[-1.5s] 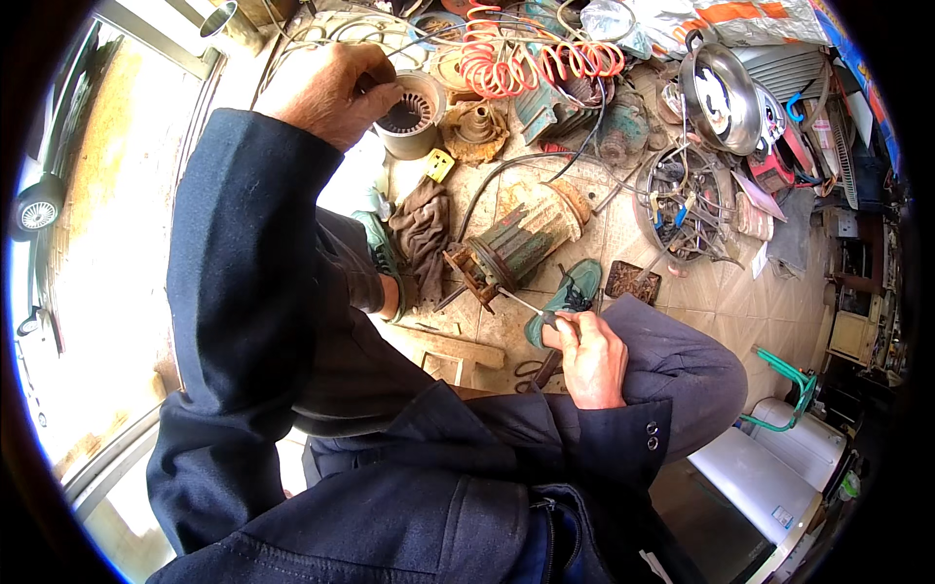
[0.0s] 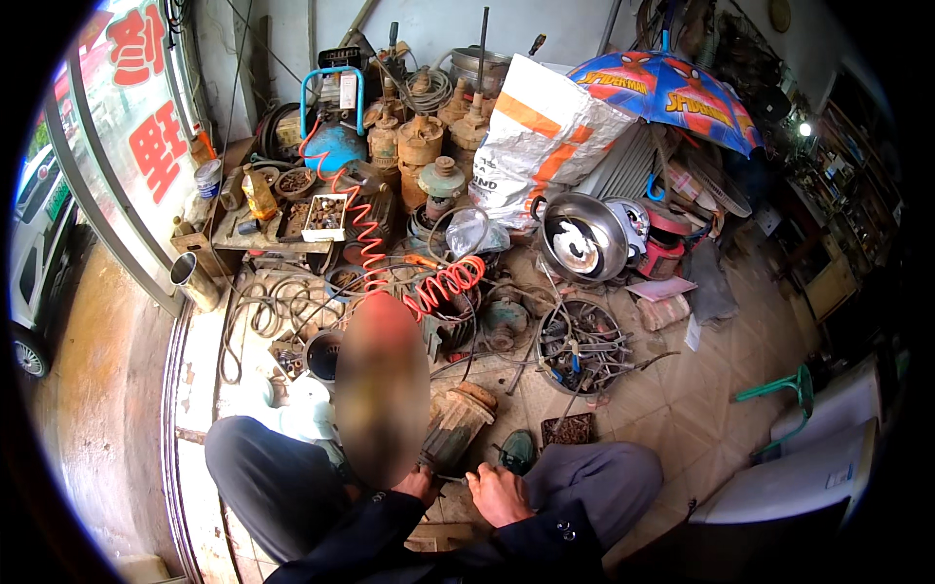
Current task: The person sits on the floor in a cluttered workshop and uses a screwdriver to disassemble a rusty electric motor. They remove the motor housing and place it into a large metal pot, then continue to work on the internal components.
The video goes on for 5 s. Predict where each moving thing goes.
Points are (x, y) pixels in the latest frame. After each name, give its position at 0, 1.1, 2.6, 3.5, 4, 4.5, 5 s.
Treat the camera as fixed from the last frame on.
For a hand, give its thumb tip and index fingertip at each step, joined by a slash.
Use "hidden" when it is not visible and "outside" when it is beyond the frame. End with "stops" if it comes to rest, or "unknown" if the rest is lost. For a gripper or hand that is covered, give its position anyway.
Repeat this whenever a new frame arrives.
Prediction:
dark-handled screwdriver: (467, 480) (471, 481) (462, 479) (492, 442) (568, 371) (520, 367) (596, 351)
left hand: (444, 486)/(427, 472) (437, 482)/(427, 474) (435, 479)/(429, 476) (384, 463)/(378, 458) (381, 454)/(380, 453) (365, 426)/(362, 424) (435, 393)/(436, 392)
right hand: (469, 474)/(484, 476) (471, 486)/(478, 477) (465, 482)/(469, 473) (509, 449)/(516, 442) (568, 370)/(574, 362) (535, 369)/(540, 357) (606, 356)/(615, 337)

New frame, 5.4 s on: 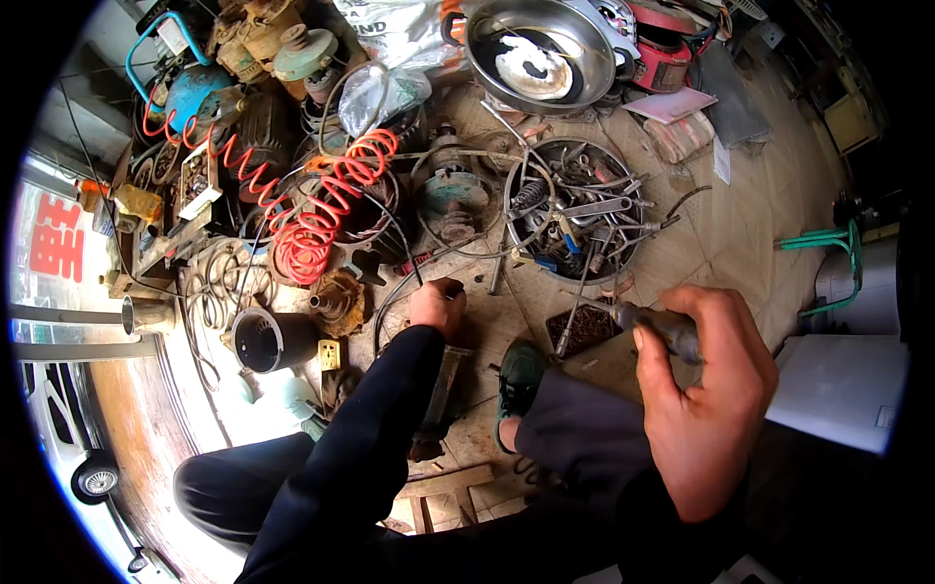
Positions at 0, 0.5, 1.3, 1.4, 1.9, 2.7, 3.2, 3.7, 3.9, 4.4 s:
dark-handled screwdriver: (640, 318) (681, 331) (505, 327) hidden hidden hidden hidden hidden hidden hidden
left hand: (460, 295)/(457, 288) (473, 279)/(468, 278) (335, 495)/(331, 475) (332, 503)/(328, 480) (181, 421)/(171, 405) (192, 413)/(184, 394) (186, 416)/(178, 397) (193, 423)/(185, 407) (201, 435)/(191, 417) (419, 449)/(410, 450)
right hand: (651, 335)/(675, 300) (692, 356)/(718, 328) (510, 342)/(522, 321) (477, 353)/(486, 331) (372, 389)/(361, 388) (631, 191)/(636, 170) (622, 203)/(614, 194) (602, 225)/(594, 194) (551, 271)/(536, 231) (450, 441)/(447, 412)

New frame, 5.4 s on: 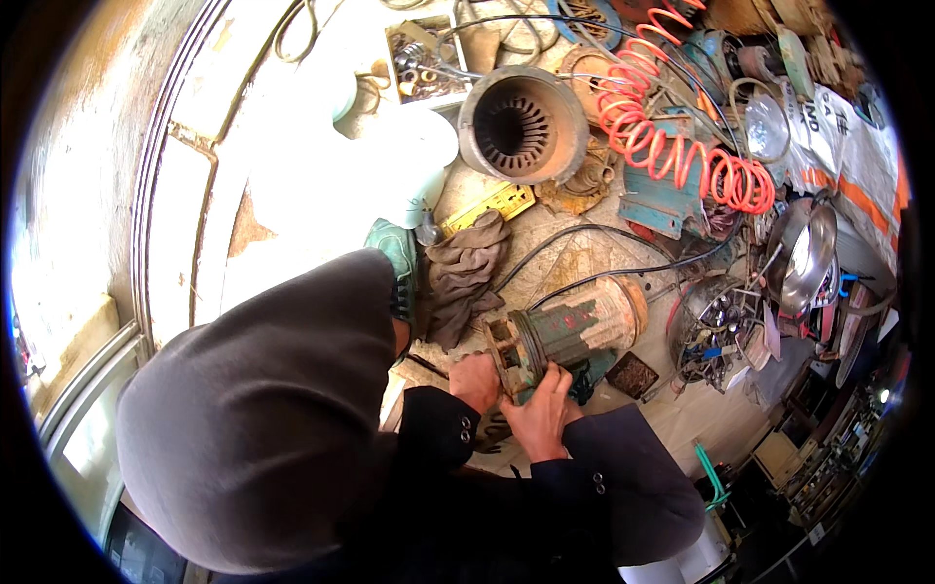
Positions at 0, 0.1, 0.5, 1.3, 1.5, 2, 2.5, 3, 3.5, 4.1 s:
left hand: (493, 378)/(483, 372) (503, 388)/(494, 376) (520, 409)/(513, 391) (496, 369)/(481, 352) (491, 361)/(478, 344) (456, 344)/(440, 327) (629, 383)/(666, 331) (584, 309)/(590, 268) unknown
right hand: (505, 395)/(552, 362) (516, 403)/(561, 371) (536, 420)/(575, 382) (497, 387)/(542, 354) (492, 384)/(536, 347) (700, 451)/(749, 417) (625, 493)/(635, 466) (669, 396)/(681, 367) outside/(739, 583) (672, 570)/(682, 557)

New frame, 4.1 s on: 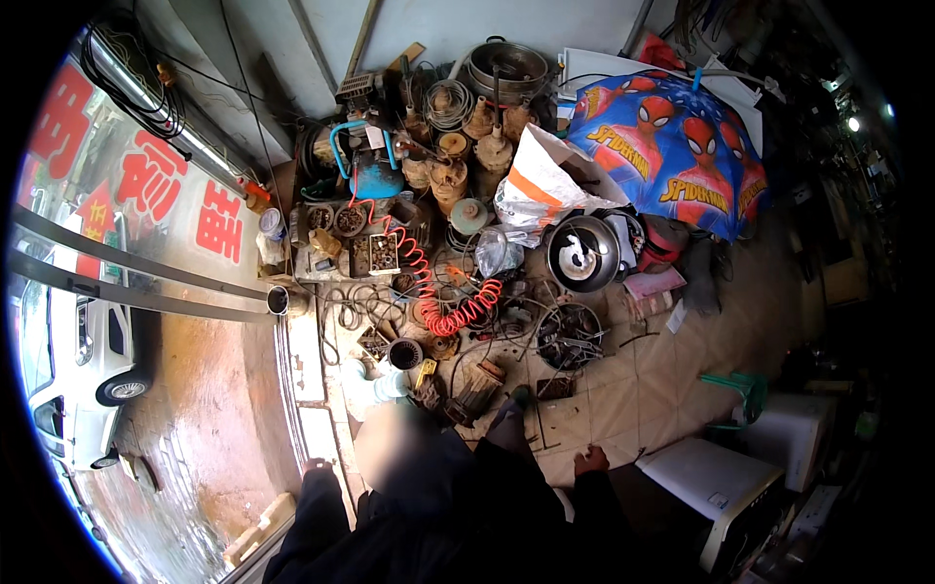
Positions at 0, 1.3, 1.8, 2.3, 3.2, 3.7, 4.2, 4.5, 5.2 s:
left hand: (325, 465)/(321, 462) (349, 450)/(345, 446) (374, 448)/(367, 444) (356, 438)/(352, 436) (458, 214)/(452, 199) (457, 179)/(424, 168) (468, 187)/(436, 175) (457, 194)/(426, 179) (455, 195)/(427, 177)
right hand: (574, 455)/(588, 447) (584, 471)/(589, 469) (606, 436)/(613, 429) (575, 453)/(584, 447) (621, 367)/(622, 361) (638, 259)/(637, 245) (543, 73)/(544, 76) (523, 76)/(516, 85) (524, 88)/(521, 93)

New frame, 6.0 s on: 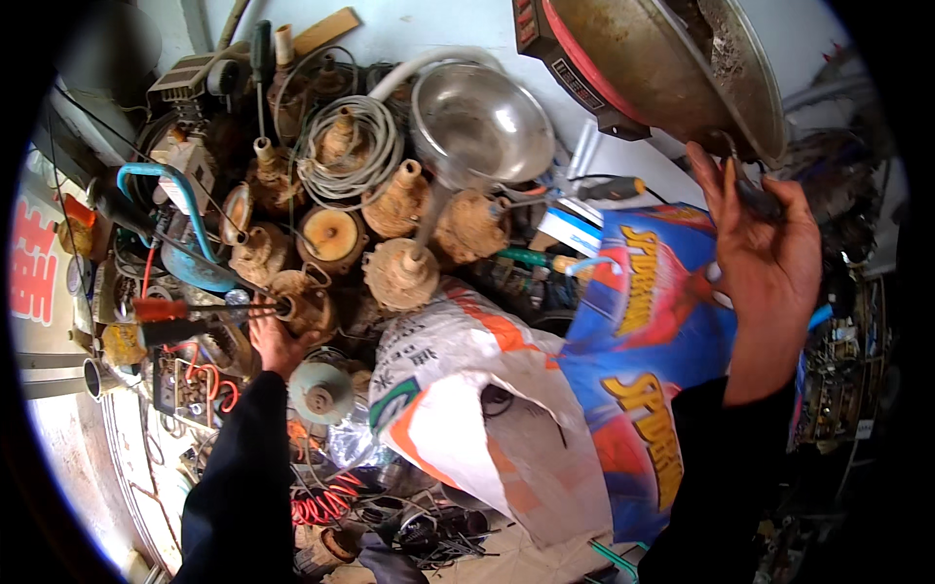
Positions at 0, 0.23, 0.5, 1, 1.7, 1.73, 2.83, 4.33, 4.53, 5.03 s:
large metal pot with black handles: (657, 70) (785, 233) (727, 455) outside (185, 552) (184, 551) (196, 551) stops
left hand: (321, 334)/(276, 291) (312, 330)/(264, 295) (324, 485)/(291, 456) outside outside outside outside outside outside outside
right hand: (780, 176)/(740, 144) (847, 442)/(842, 373) outside outside (208, 557)/(204, 551) (205, 553)/(201, 547) (193, 527)/(179, 522) (258, 564)/(253, 553) (313, 569)/(315, 558) (437, 574)/(445, 563)

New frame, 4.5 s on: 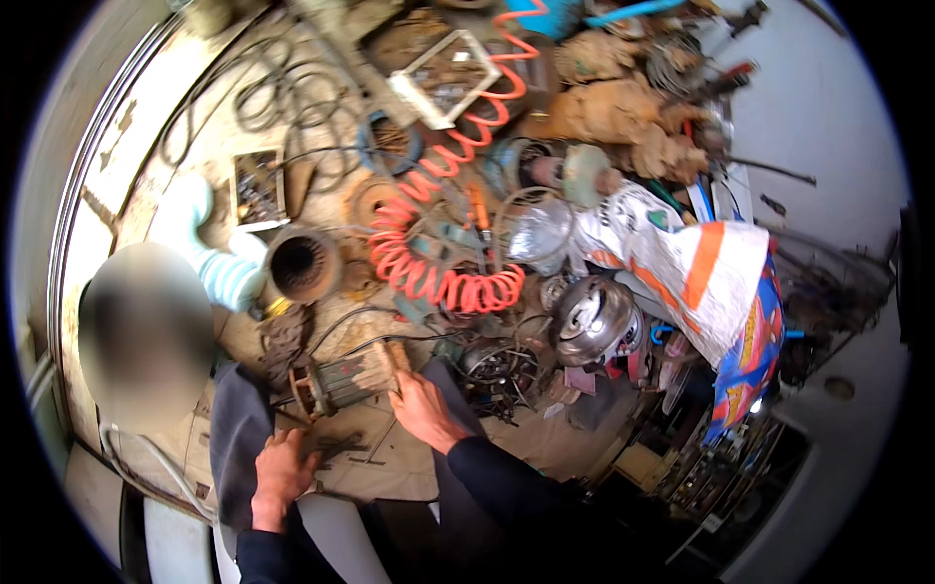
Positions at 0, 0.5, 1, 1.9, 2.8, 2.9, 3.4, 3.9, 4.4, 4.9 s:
white woven sack with orange stripes: (679, 270) (679, 270) (679, 270) (679, 270) (685, 278) (687, 279) (698, 242) (676, 269) stops
left hand: (316, 458)/(304, 434) (357, 485)/(346, 475) (347, 469)/(340, 458) (296, 456)/(282, 433) (331, 457)/(316, 441) (332, 455)/(316, 440) (377, 497)/(355, 484) (399, 496)/(384, 487) (386, 492)/(375, 483) (374, 447)/(359, 434)
right hand: (392, 393)/(397, 374) (528, 413)/(532, 403) (493, 471)/(492, 471) (705, 334)/(734, 327) (688, 328)/(685, 328) (689, 328)/(687, 328) (730, 274)/(729, 278) (682, 322)/(685, 323) (669, 355)/(692, 340) (505, 179)/(505, 148)

